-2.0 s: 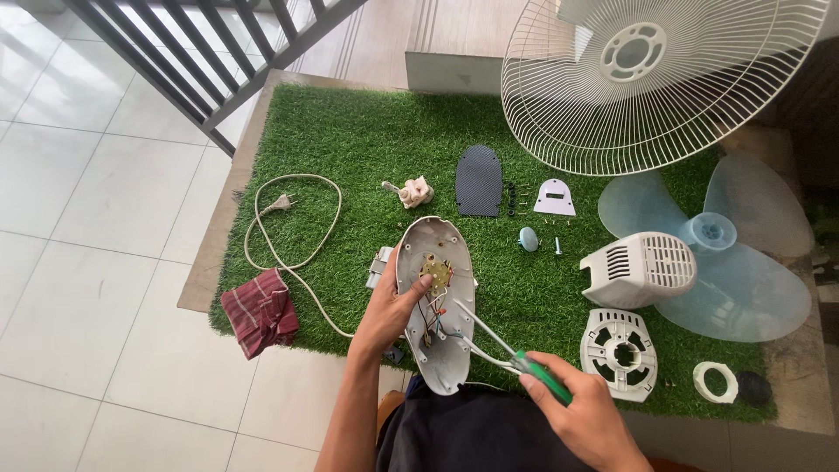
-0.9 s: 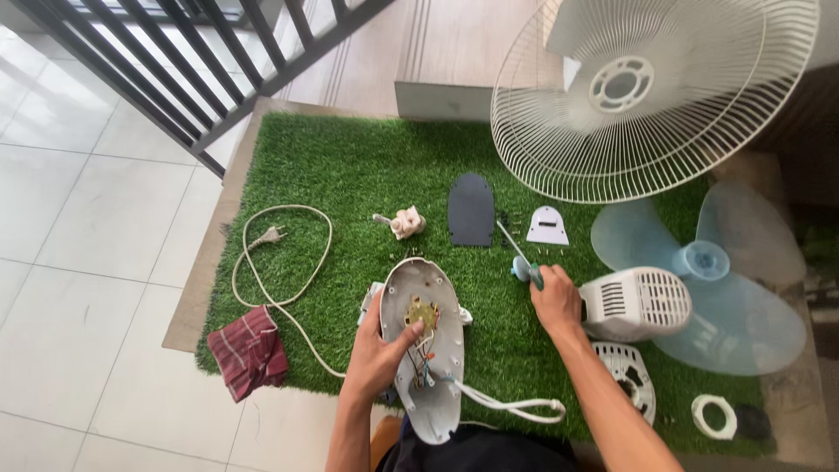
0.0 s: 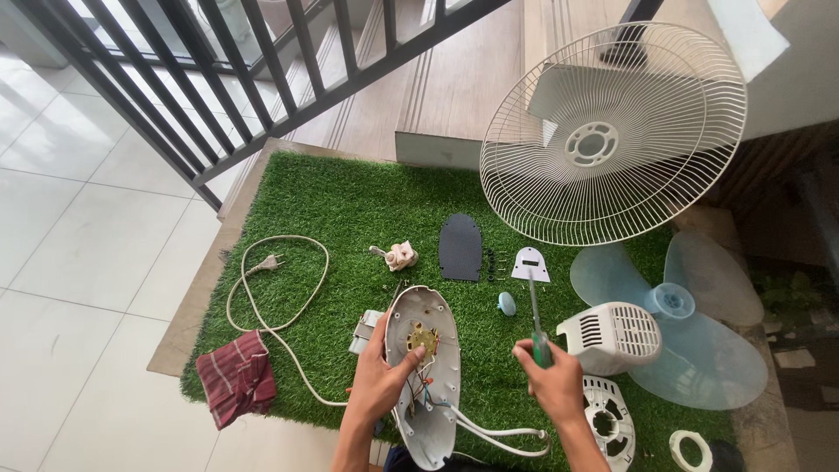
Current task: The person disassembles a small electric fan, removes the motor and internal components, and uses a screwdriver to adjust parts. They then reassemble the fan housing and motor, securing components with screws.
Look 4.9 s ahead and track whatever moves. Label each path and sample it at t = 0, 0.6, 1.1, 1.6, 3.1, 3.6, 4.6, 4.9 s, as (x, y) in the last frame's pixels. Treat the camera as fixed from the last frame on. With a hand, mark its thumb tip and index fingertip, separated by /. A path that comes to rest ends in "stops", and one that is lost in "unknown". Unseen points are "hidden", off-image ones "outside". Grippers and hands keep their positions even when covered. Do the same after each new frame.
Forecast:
white plastic fan base housing: (423, 375) (430, 381) (431, 382) stops
green-handled screwdriver: (537, 333) (486, 374) (468, 357) (482, 361) (480, 371) (502, 451) (495, 451) (493, 449)
left hand: (423, 350)/(404, 310) (429, 358)/(411, 316) (433, 357)/(413, 316) stops
right hand: (518, 353)/(518, 353) (458, 398)/(455, 392) (443, 380)/(441, 375) (450, 377)/(452, 373) (461, 392)/(460, 377) outside/(512, 442) outside/(499, 436) outside/(498, 434)

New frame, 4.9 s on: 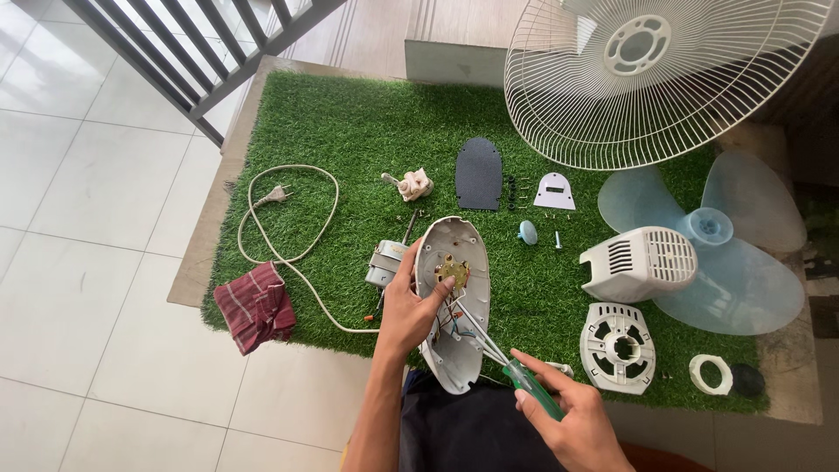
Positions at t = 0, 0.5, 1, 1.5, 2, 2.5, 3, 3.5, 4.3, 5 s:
white plastic fan base housing: (452, 304) (465, 312) stops
green-handled screwdriver: (510, 367) (529, 372) (540, 359) (551, 352) (550, 348) (547, 348) stops
left hand: (453, 279)/(430, 238) (467, 291)/(446, 245) (473, 295)/(452, 248) (470, 292)/(456, 256) (462, 305)/(448, 256) (458, 302)/(447, 255) stops
right hand: (517, 396)/(515, 353) (538, 403)/(541, 364) (565, 391)/(572, 359) (587, 371)/(593, 345) (589, 379)/(600, 345) (582, 378)/(596, 346) (577, 378)/(585, 355) (571, 380)/(584, 352) (565, 376)/(581, 351) (575, 382)/(586, 354)

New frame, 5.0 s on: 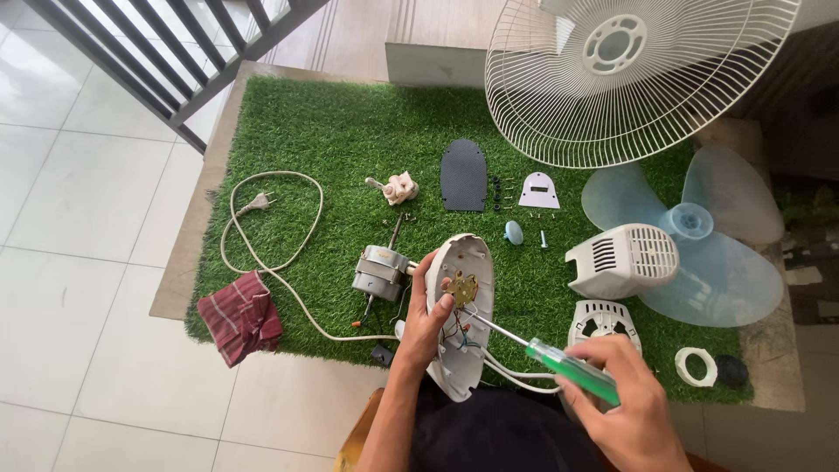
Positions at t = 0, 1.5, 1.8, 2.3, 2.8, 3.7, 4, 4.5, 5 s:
white plastic fan base housing: (459, 316) (461, 315) (464, 317) (471, 318) (468, 314) (478, 319) (468, 314) (434, 317) (460, 307)
green-handled screwdriver: (531, 346) (533, 344) (536, 347) (547, 350) (542, 351) (554, 343) (540, 343) (513, 302) (501, 290)
left hand: (450, 298)/(438, 254) (454, 298)/(440, 254) (461, 299)/(445, 255) (475, 303)/(457, 256) (469, 302)/(452, 257) (492, 302)/(469, 257) (472, 290)/(454, 251) (393, 273)/(429, 271) (433, 309)/(423, 293)
right hand: (563, 379)/(573, 351) (559, 385)/(564, 342) (560, 372)/(567, 347) (566, 382)/(575, 347) (562, 381)/(570, 361) (576, 361)/(564, 343) (562, 363)/(554, 351) (499, 333)/(512, 322) (485, 315)/(497, 302)

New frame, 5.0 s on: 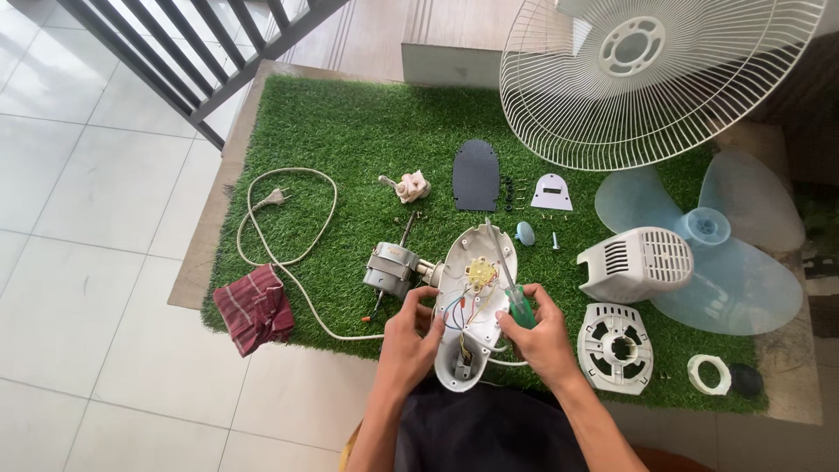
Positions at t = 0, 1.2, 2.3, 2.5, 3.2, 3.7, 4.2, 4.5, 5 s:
white plastic fan base housing: (472, 307) (468, 325) (473, 345) (459, 358) (466, 369) (472, 372) (480, 351) (500, 318) (504, 298)
green-handled screwdriver: (514, 291) (512, 299) (523, 301) (497, 312) (503, 319) (509, 318) (531, 300) (553, 283) (565, 266)
left hand: (444, 309)/(435, 292) (424, 385)/(427, 385) (384, 293)/(383, 295) (398, 278)/(394, 271) (434, 260)/(434, 260) (426, 250)/(424, 258) (451, 281)/(457, 278) (464, 311)/(474, 316) (448, 325)/(438, 291)
right hand: (497, 315)/(509, 303) (495, 330)/(508, 309) (511, 344)/(507, 301) (495, 355)/(488, 314) (502, 365)/(489, 324) (507, 366)/(494, 324) (521, 343)/(511, 299) (538, 321)/(530, 281) (544, 302)/(542, 265)

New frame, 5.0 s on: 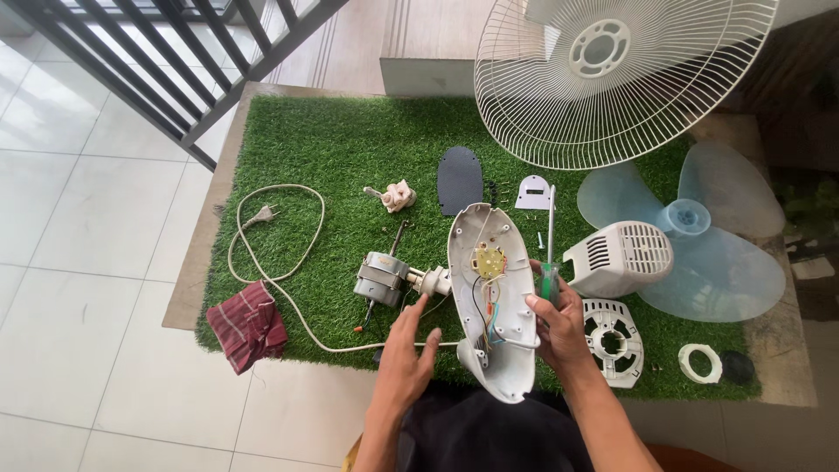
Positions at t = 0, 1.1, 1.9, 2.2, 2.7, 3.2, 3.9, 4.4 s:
white plastic fan base housing: (493, 300) (468, 293) (458, 295) (458, 295) (469, 299) (480, 302) (484, 306) (450, 304)
green-handled screwdriver: (549, 266) (521, 358) (518, 355) (518, 353) (529, 342) (521, 347) (531, 352) (553, 307)
left hand: (438, 329)/(427, 296) (436, 278)/(434, 256) (464, 302)/(434, 265) (467, 304)/(432, 264) (473, 309)/(439, 265) (482, 312)/(446, 265) (483, 317)/(452, 266) (457, 313)/(429, 274)
right hand: (530, 303)/(528, 267) (505, 386)/(511, 372) (497, 385)/(504, 371) (496, 385)/(503, 376) (532, 371)/(536, 326) (519, 367)/(525, 333) (532, 374)/(534, 339) (548, 332)/(560, 303)

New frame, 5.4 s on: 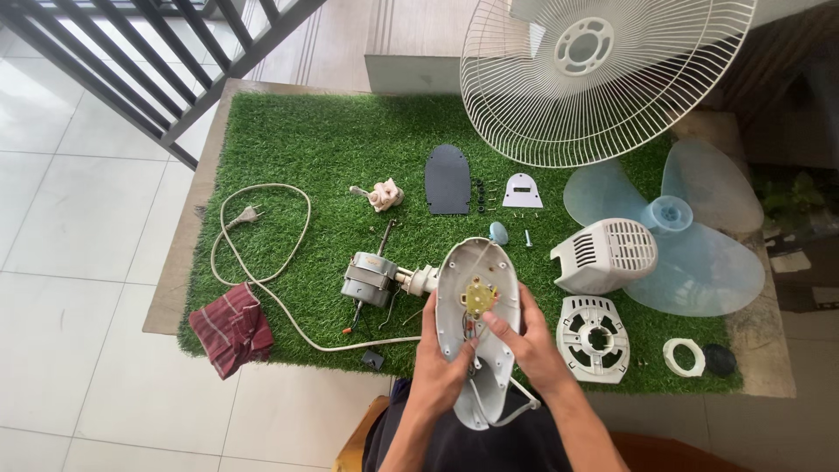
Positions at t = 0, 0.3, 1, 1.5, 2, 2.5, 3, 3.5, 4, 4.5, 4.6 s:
white plastic fan base housing: (478, 330) (492, 340) (479, 334) (461, 300) (445, 297) (449, 298) (446, 290) (486, 259) (541, 286) (529, 334) (521, 336)
left hand: (475, 342)/(441, 288) (482, 354)/(455, 297) (477, 344)/(444, 291) (463, 311)/(433, 265) (457, 311)/(431, 275) (461, 316)/(431, 277) (461, 305)/(423, 267) (489, 281)/(448, 232) (553, 309)/(523, 244) (399, 311)/(367, 282) (381, 305)/(331, 282)
right hand: (488, 318)/(494, 283) (496, 306)/(499, 279) (536, 314)/(535, 284) (613, 352)/(594, 350) (696, 381)/(696, 368) (687, 369)/(706, 346) (587, 376)/(574, 352) (534, 378)/(533, 326) (521, 360)/(560, 301) (549, 388)/(551, 325) (540, 385)/(539, 323)

